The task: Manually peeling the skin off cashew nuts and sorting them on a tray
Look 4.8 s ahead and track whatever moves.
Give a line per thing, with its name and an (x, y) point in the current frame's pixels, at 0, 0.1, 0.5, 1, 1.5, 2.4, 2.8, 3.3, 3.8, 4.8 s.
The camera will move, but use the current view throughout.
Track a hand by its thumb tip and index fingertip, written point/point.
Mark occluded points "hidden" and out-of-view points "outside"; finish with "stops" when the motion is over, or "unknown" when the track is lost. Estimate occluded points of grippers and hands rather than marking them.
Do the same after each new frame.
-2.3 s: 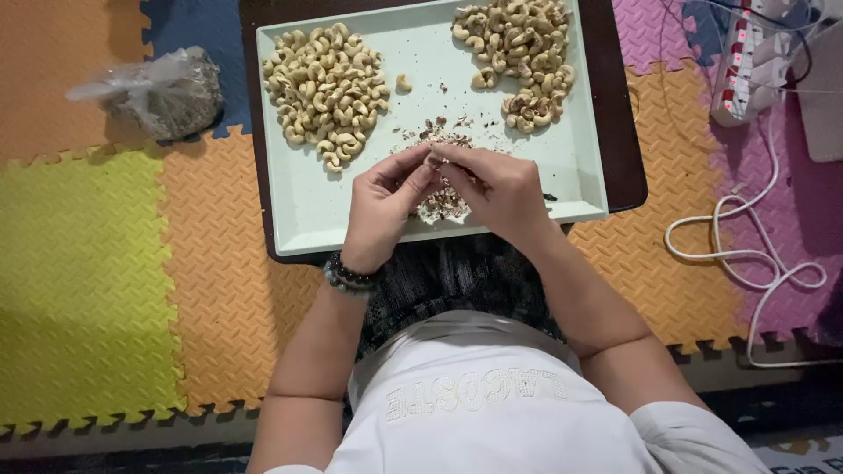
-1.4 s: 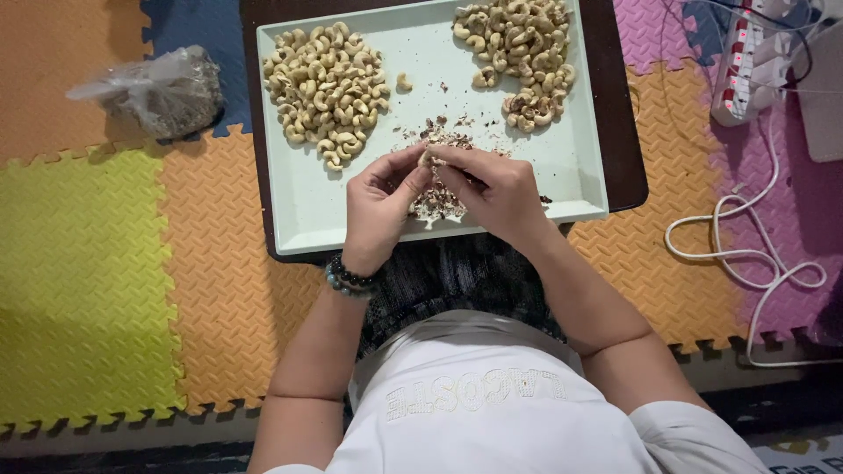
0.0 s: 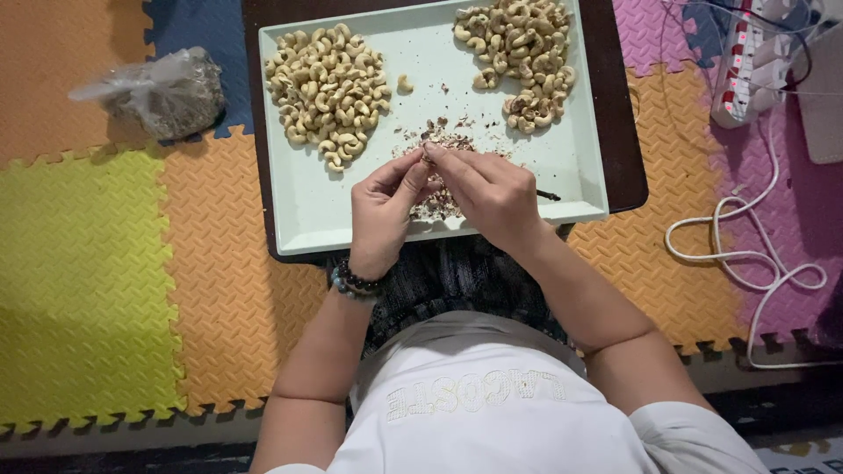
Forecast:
cashew nut: (479, 82) (479, 82) (479, 82) (479, 82) (479, 82) (479, 82) (479, 82) (479, 82) (462, 105) (426, 152)
left hand: (422, 166)/(424, 151) (422, 166)/(425, 152) (414, 156)/(425, 155) (420, 158)/(422, 146) (425, 164)/(419, 146) (424, 166)/(414, 148) (426, 171)/(417, 154) (395, 64)/(400, 56) (474, 77)/(473, 72) (424, 164)/(417, 146)
right hand: (441, 165)/(427, 147) (443, 166)/(426, 147) (447, 156)/(430, 140) (438, 167)/(430, 146) (435, 170)/(432, 145) (455, 159)/(442, 142) (448, 164)/(433, 155) (468, 175)/(457, 162) (470, 179)/(459, 164) (449, 164)/(437, 144)

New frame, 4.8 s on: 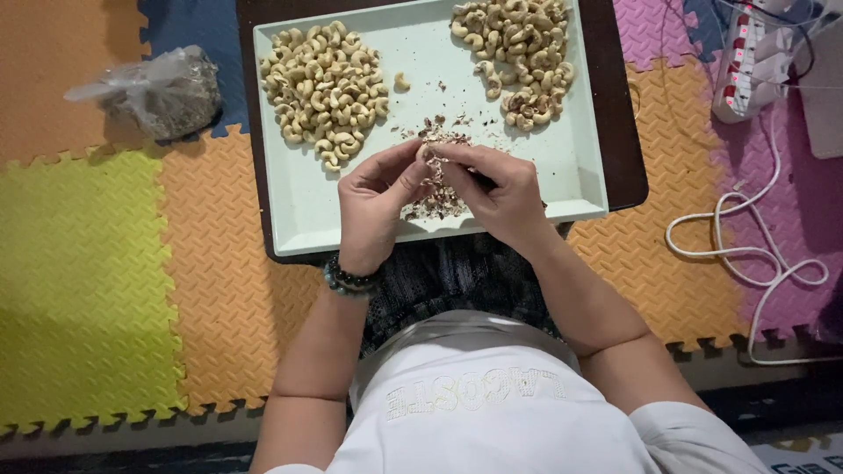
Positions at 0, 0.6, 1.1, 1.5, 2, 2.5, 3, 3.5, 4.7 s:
cashew nut: (424, 153) (422, 156) (419, 162) (422, 170) (420, 170) (423, 171) (421, 167) (422, 167) (416, 158)
left hand: (422, 165)/(415, 146) (427, 171)/(418, 162) (427, 169)/(413, 151) (430, 179)/(417, 160) (426, 176)/(417, 158) (426, 174)/(413, 157) (430, 174)/(419, 160) (426, 176)/(417, 162) (413, 161)/(422, 168)
right hand: (447, 165)/(435, 145) (445, 165)/(430, 153) (436, 170)/(422, 151) (436, 169)/(423, 158) (435, 175)/(423, 160) (436, 174)/(424, 159) (440, 165)/(426, 154) stops

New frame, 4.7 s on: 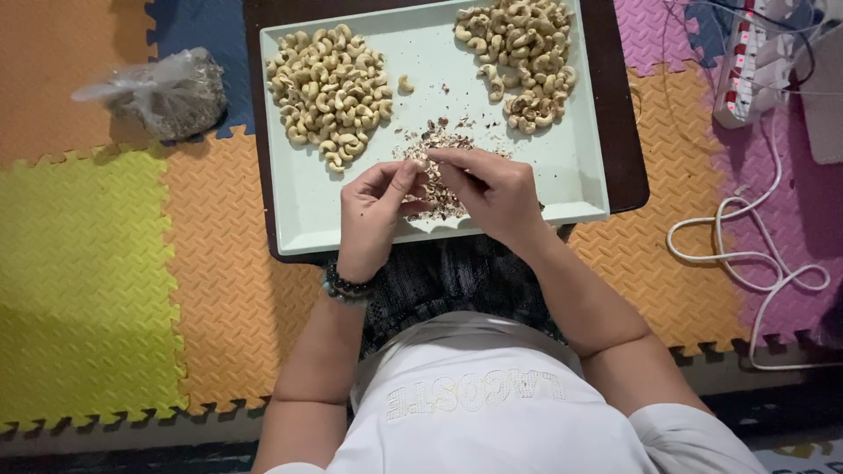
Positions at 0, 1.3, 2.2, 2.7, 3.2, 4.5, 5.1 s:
small black-handled knife: (482, 182) (507, 191) (492, 183) (486, 179) stops
cashew nut: (497, 93) hidden (432, 151) (430, 144) (425, 145) (423, 157) (420, 157)
left hand: (414, 161)/(423, 168) (481, 102)/(481, 100) (423, 156)/(427, 142) (422, 149)/(428, 138) (423, 155)/(419, 132) (424, 168)/(421, 147) (423, 167)/(420, 148)
right hand: (445, 163)/(432, 155) (473, 189)/(461, 175) (447, 162)/(438, 158) (452, 151)/(441, 141) (447, 155)/(439, 137) (438, 167)/(430, 149) (438, 162)/(425, 152)

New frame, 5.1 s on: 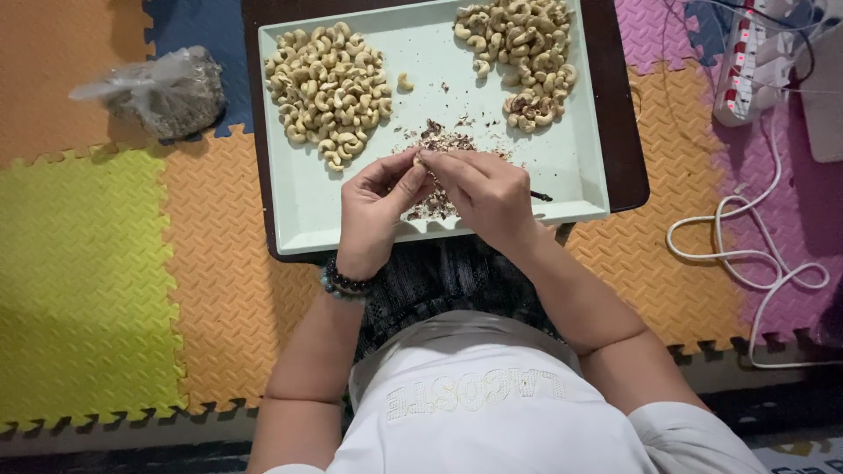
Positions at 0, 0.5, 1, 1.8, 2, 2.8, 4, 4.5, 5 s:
left hand: (422, 169)/(419, 150) (410, 162)/(417, 149) (400, 156)/(417, 144) (398, 153)/(420, 149) (398, 149)/(412, 153) (412, 167)/(416, 151) (405, 161)/(406, 140) (417, 173)/(411, 153) (421, 172)/(413, 139)

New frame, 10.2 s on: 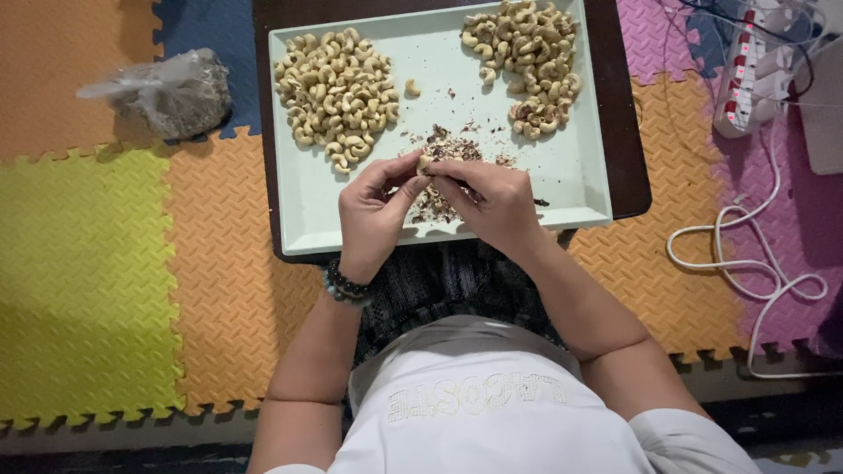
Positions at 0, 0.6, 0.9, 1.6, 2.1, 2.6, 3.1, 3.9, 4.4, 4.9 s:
small black-handled knife: (483, 187) (488, 182) (490, 178) (494, 180) (526, 169) (575, 150) (562, 150) (533, 141) (534, 142) (541, 147)
cashew nut: (489, 75) (489, 75) (489, 75) (489, 75) (489, 75) (489, 75) (489, 87) (491, 106) (488, 111) (484, 105)
left hand: (424, 178)/(416, 152) (429, 173)/(415, 151) (429, 173)/(414, 149) (431, 172)/(419, 158) (418, 166)/(412, 148) (427, 91)/(436, 81) (463, 62)/(475, 43) (483, 113)/(481, 89) (479, 117)/(478, 101) (478, 112)/(478, 87)
right hand: (437, 173)/(430, 163) (445, 168)/(431, 159) (446, 164)/(433, 145) (446, 166)/(426, 154) (496, 146)/(493, 118) (547, 129)/(556, 101) (536, 135)/(539, 112) (503, 126)/(495, 108) (505, 123)/(494, 113) (510, 121)/(507, 100)

